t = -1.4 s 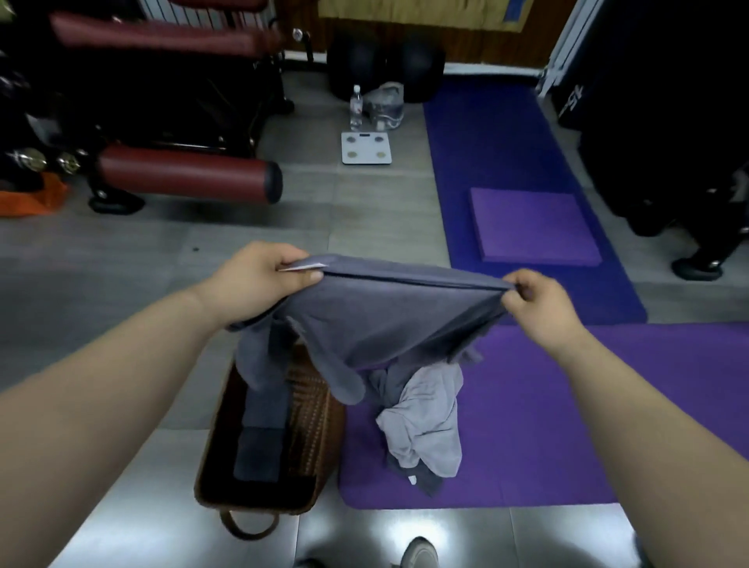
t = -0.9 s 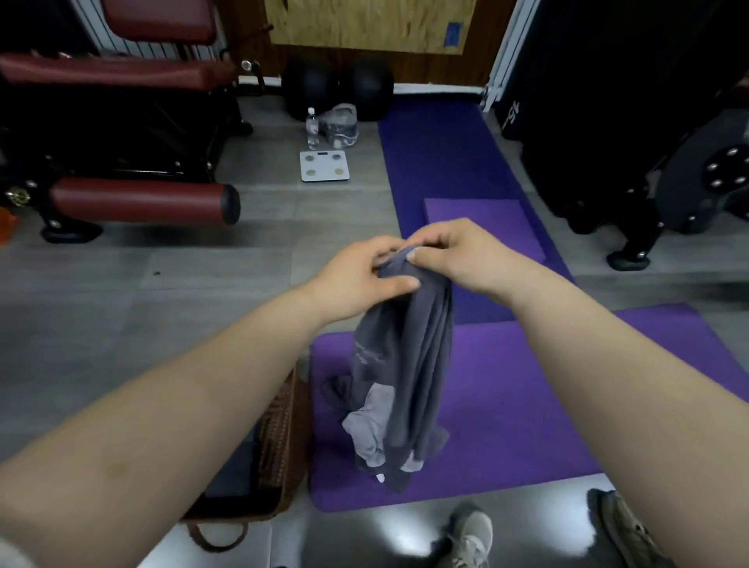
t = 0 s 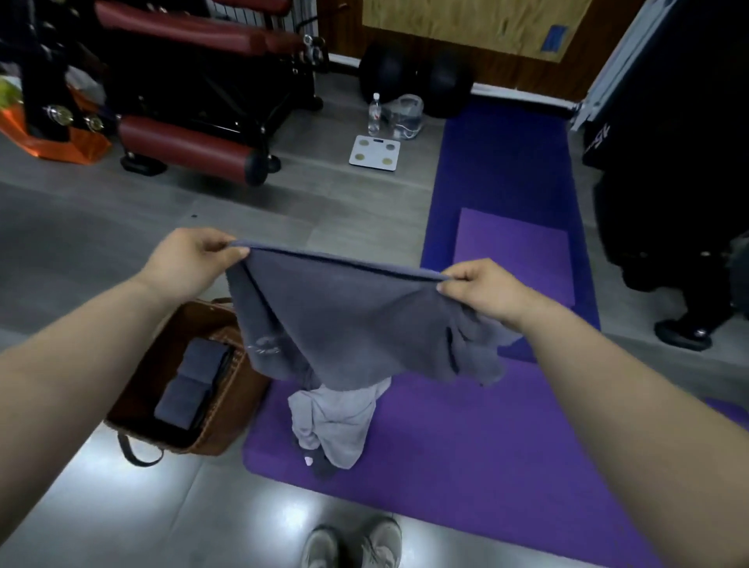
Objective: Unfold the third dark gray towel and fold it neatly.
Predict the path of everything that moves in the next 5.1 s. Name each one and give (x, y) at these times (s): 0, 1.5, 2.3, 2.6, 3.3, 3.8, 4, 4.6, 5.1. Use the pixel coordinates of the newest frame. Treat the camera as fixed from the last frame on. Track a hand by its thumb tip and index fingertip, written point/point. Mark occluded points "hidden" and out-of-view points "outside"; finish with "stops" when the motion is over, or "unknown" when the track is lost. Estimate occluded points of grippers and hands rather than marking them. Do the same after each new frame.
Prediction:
dark gray towel with white logo: (357, 319) (363, 363) (584, 401) (581, 428) (485, 423) (471, 427) (467, 428) (480, 432) (471, 428)
left hand: (246, 243)/(247, 239) (345, 276)/(336, 262) (495, 372)/(495, 359) (507, 389)/(511, 396) (442, 435)/(433, 414) (442, 452)/(433, 427) (432, 452)/(426, 426) (464, 459)/(462, 433) (452, 450)/(443, 430)
right hand: (437, 288)/(440, 302) (445, 347)/(457, 341) (668, 408)/(701, 421) (671, 419)/(678, 430) (544, 442)/(554, 432) (511, 446)/(506, 440) (539, 436)/(534, 439) (556, 410)/(566, 398) (566, 463)/(572, 460)

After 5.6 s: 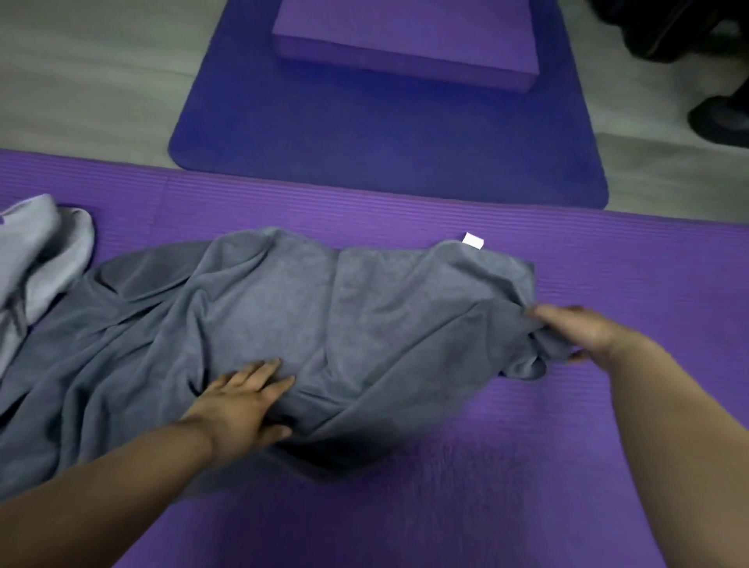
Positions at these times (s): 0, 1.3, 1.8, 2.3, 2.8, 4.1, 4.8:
dark gray towel with white logo: (281, 345) (330, 315) (434, 347) (435, 359) (476, 387) (511, 339) (532, 339)
left hand: (299, 416)/(300, 360) (374, 360)/(380, 325) (487, 391)/(471, 347) (542, 425)/(516, 441) (479, 321)/(466, 293) (540, 412)/(543, 349) (596, 406)/(544, 350)
right hand: (507, 310)/(516, 327) (556, 453)/(554, 400) (598, 492)/(583, 442) outside/(740, 544) (658, 381)/(669, 371) (742, 352)/(748, 351) outside

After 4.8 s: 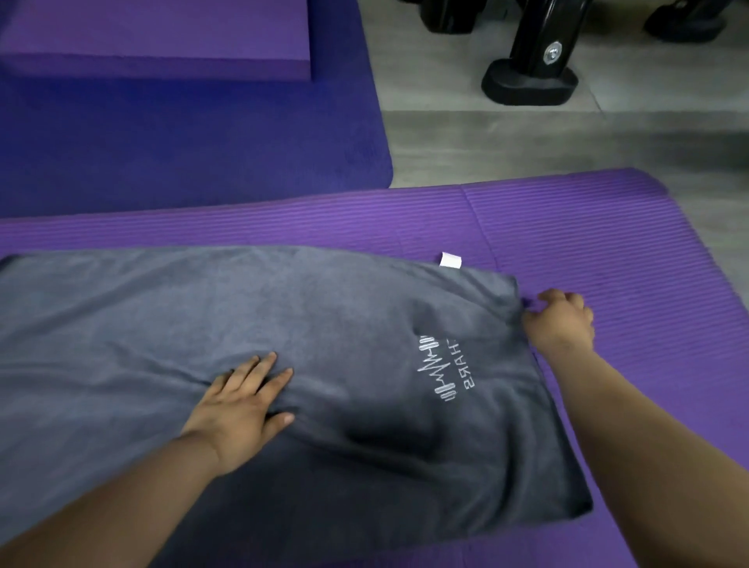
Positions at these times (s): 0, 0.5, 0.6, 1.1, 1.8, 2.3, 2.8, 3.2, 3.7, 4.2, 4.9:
dark gray towel with white logo: (275, 345) (272, 335) (278, 331) (280, 327) (270, 391) (125, 428) (3, 455) outside outside outside outside
left hand: (302, 413)/(298, 353) (317, 402)/(311, 337) (329, 393)/(315, 334) (329, 395)/(319, 334) (262, 420)/(269, 349) outside outside outside outside outside outside
right hand: (526, 311)/(540, 296) (528, 255)/(526, 258) (543, 224)/(541, 223) (535, 429)/(557, 431) (460, 462)/(468, 449) (176, 446)/(170, 389) outside outside outside outside outside

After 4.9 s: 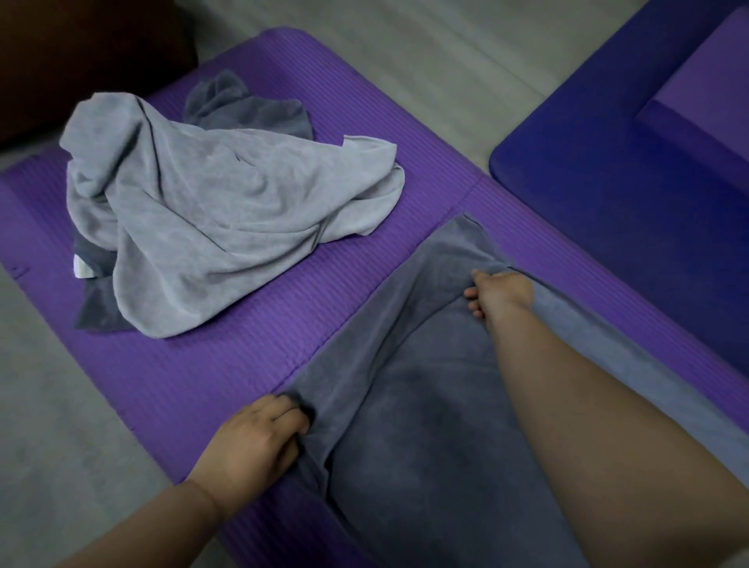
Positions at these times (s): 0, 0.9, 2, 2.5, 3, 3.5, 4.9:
dark gray towel with white logo: (486, 422) (464, 435) outside outside outside outside outside
left hand: (297, 440)/(305, 429) (289, 420)/(263, 424) outside outside outside outside outside
right hand: (475, 276)/(471, 289) (398, 298)/(422, 260) outside outside outside outside outside

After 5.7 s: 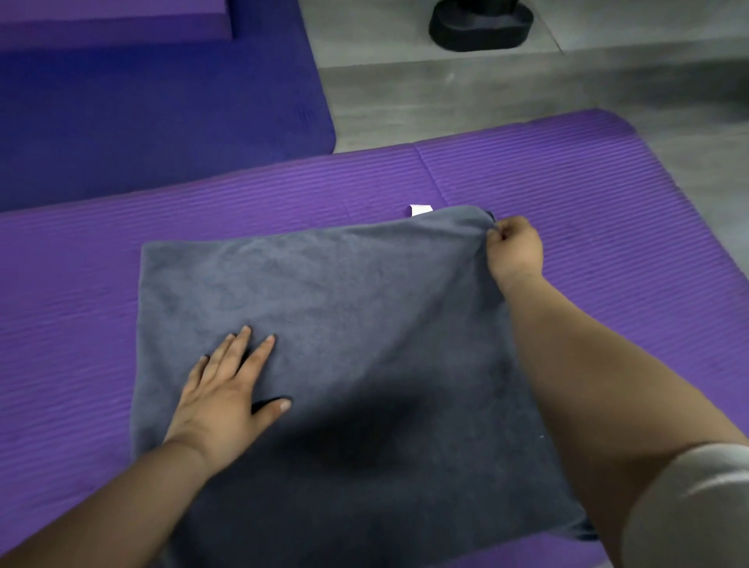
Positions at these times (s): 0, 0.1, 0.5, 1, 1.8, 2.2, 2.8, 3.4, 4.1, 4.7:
dark gray towel with white logo: (339, 392) (337, 393) (345, 391) (346, 392) (350, 401) (339, 387) (289, 396) (229, 442) (232, 439) (263, 376)
left hand: (303, 391)/(266, 315) (304, 381)/(268, 311) (298, 379)/(275, 313) (295, 370)/(270, 307) (193, 388)/(159, 342) (131, 367)/(119, 370) outside/(84, 551) outside (189, 433)/(196, 402) (467, 415)/(463, 347)
right hand: (497, 230)/(493, 231) (498, 234)/(496, 234) (456, 224)/(455, 227) (492, 213)/(483, 211) (507, 266)/(541, 257) (393, 404)/(394, 344) (201, 540)/(238, 472) (154, 567)/(199, 502) (442, 521)/(468, 498) outside/(462, 549)

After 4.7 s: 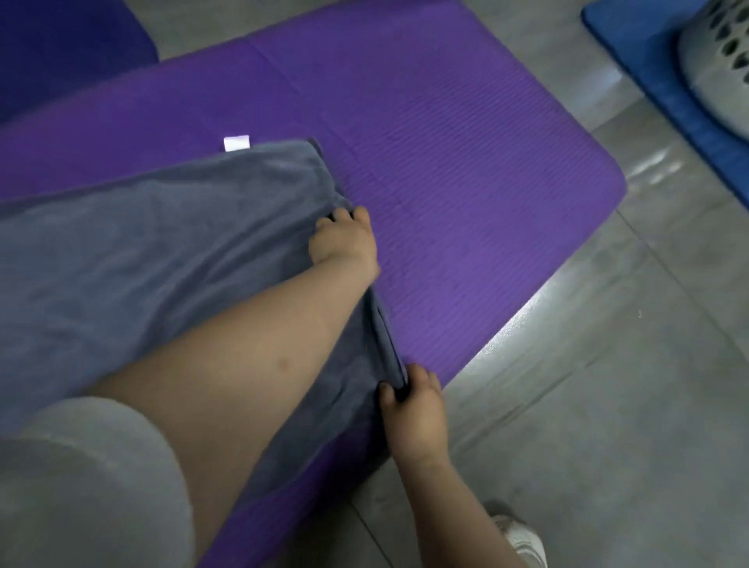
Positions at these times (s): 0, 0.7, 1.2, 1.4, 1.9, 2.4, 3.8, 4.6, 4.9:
dark gray towel with white logo: (164, 287) (45, 402) (52, 403) (62, 397) (33, 398) (31, 402) (61, 444) (39, 464) (62, 453)
left hand: (371, 263)/(351, 210) outside outside outside outside outside outside outside (135, 348)/(107, 286)
right hand: (390, 376)/(397, 362) outside (104, 465)/(127, 423) (112, 453)/(133, 420) (82, 475)/(106, 446) (171, 435)/(181, 378) (134, 443)/(144, 378) (201, 470)/(220, 451) (191, 464)/(210, 461)

